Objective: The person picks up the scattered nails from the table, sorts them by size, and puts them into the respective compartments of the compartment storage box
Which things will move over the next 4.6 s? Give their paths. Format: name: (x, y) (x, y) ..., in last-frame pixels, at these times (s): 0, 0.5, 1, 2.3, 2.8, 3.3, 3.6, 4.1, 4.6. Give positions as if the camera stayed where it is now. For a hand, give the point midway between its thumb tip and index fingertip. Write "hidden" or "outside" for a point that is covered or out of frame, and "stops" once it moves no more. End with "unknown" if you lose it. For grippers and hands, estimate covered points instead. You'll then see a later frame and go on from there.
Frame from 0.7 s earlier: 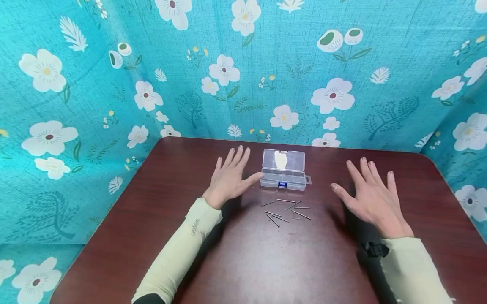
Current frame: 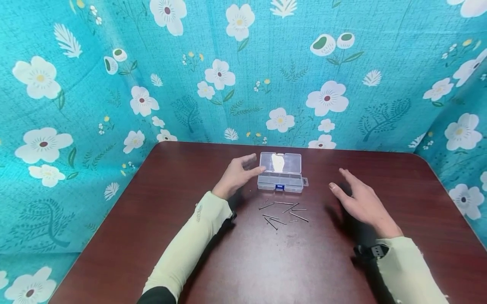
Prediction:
long steel nail: (299, 217) (299, 217) (299, 217) (298, 216) (299, 215) (297, 211) (295, 202) (294, 189) (293, 183)
left hand: (264, 161) (266, 168) (266, 176) (268, 181) stops
right hand: (340, 177) (330, 181) (323, 185) (309, 220) (310, 220) (310, 211) (309, 204) (306, 192) (305, 185)

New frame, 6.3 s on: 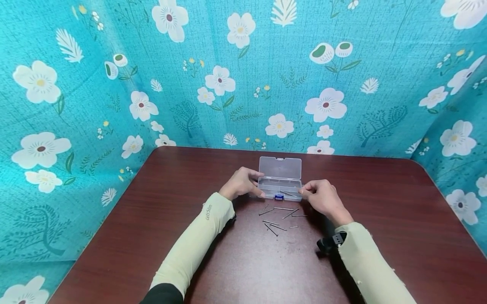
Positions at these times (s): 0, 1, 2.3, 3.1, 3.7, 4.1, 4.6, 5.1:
thin steel nail: (298, 216) (298, 216) (293, 211) (290, 192) (288, 183) (286, 181) stops
right hand: (305, 193) (307, 217) (304, 210) (299, 191) (298, 184) stops

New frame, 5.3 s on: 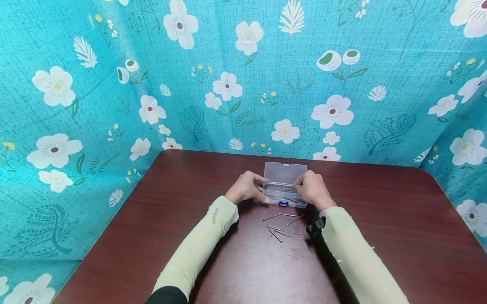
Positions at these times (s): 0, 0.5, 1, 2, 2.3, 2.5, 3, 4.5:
right hand: (300, 187) (301, 187) (303, 186) (305, 194) (305, 199) (305, 203) (305, 217) (315, 219)

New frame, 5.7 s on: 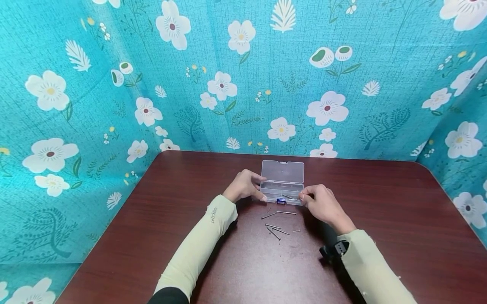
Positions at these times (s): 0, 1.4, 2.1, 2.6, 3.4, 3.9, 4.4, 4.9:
medium steel nail: (293, 196) (288, 184) (288, 186) (288, 190) stops
right hand: (306, 199) (303, 186) (299, 185) (299, 186) (297, 200) (297, 211) (296, 214) (300, 217)

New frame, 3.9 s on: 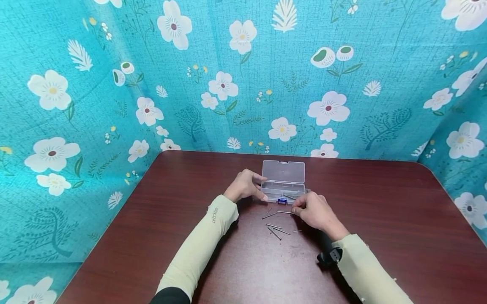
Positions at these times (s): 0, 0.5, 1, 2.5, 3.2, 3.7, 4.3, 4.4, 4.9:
medium steel nail: (287, 213) (287, 213) (287, 214) (290, 196) (290, 189) (289, 185) stops
right hand: (298, 211) (297, 214) (301, 217) (304, 199) (303, 190) (302, 186) stops

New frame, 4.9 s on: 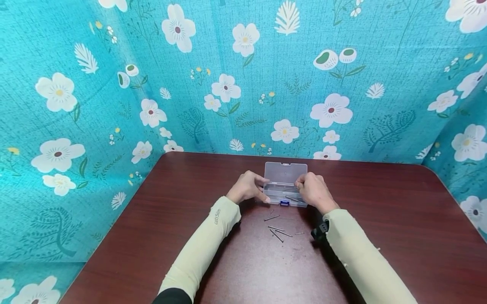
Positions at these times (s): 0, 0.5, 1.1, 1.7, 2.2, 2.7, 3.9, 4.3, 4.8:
small thin nail: (300, 234) (300, 234) (300, 234) (300, 234) (300, 234) (300, 234) (299, 229) (297, 223) (290, 211)
right hand: (302, 187) (302, 186) (304, 198) (304, 210) (306, 222) (305, 231) (310, 231) (304, 224) (298, 215)

